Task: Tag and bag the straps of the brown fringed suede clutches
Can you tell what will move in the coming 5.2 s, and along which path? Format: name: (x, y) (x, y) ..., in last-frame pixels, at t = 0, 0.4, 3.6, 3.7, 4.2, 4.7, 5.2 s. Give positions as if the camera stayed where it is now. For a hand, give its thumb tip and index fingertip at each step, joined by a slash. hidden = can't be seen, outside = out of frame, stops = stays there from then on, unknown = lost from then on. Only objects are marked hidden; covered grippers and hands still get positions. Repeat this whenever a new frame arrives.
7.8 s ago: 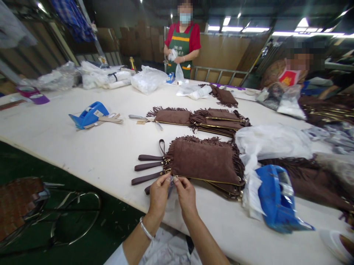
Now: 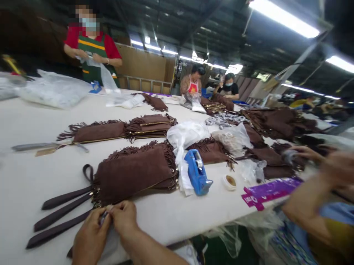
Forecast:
brown fringed suede clutch with wrist strap: (134, 173) (142, 170) hidden hidden hidden (139, 163) (139, 163)
small clear plastic sleeve: (105, 219) (111, 234) (127, 203) stops
long clear plastic sleeve: hidden hidden hidden hidden hidden (185, 139) (186, 147)
right hand: (111, 208)/(113, 212) (120, 208)/(120, 207) (181, 152)/(177, 144) (179, 154)/(173, 146) (182, 149)/(182, 151) unknown

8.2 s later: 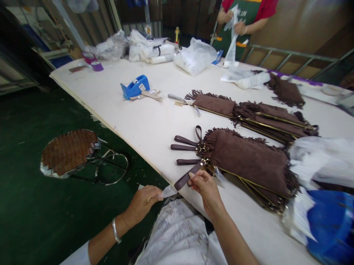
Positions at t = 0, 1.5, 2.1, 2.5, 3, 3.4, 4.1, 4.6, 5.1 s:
long clear plastic sleeve: (166, 193) (172, 197) (167, 212) (170, 214) (174, 209) (179, 204) (187, 177) (194, 173) (184, 181)
left hand: (163, 197)/(164, 200) (171, 197)/(170, 205) (178, 198)/(180, 196) (186, 190)/(188, 197) (189, 189)/(188, 189) (193, 184)/(194, 189) (194, 171)/(192, 175) (207, 163)/(206, 166) (208, 161)/(206, 166)
right hand: (192, 174)/(197, 177) (196, 175)/(202, 174) (196, 176)/(202, 174) (198, 178)/(203, 174) (199, 175)/(204, 173) (202, 175)/(206, 173) (206, 163)/(201, 165) (206, 166)/(201, 170) (196, 171)/(194, 176)

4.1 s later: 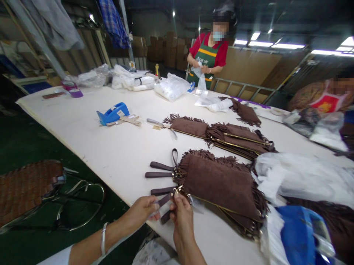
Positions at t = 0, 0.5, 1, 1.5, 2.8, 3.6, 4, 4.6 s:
long clear plastic sleeve: (157, 213) (164, 207) (152, 220) (155, 219) (170, 195) (159, 215) (158, 214) (156, 210)
left hand: (163, 205)/(163, 209) (177, 193)/(178, 196) (178, 192)/(177, 196) (180, 188)/(179, 193) (168, 196)/(170, 198) (182, 189)/(181, 196) (185, 183)/(182, 188) (173, 186)/(174, 190)
right hand: (176, 193)/(174, 194) (176, 196)/(172, 202) (166, 204)/(166, 210) (174, 201)/(168, 209) (184, 197)/(182, 185) (184, 195)/(180, 185) (178, 207)/(178, 203) (179, 194)/(176, 198)

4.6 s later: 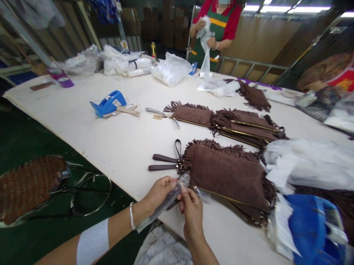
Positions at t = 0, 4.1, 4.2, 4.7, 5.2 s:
brown fringed suede clutch with wrist strap: (228, 174) (225, 178) (237, 177) (224, 177) (221, 176)
long clear plastic sleeve: (162, 205) (171, 209) (168, 208) (162, 208) (163, 210)
left hand: (178, 181)/(179, 184) (192, 195)/(185, 192) (187, 192)/(182, 188) (182, 188)/(180, 187) (181, 191)/(180, 189)
right hand: (185, 188)/(181, 192) outside outside (186, 193)/(178, 189) (186, 191)/(179, 189)

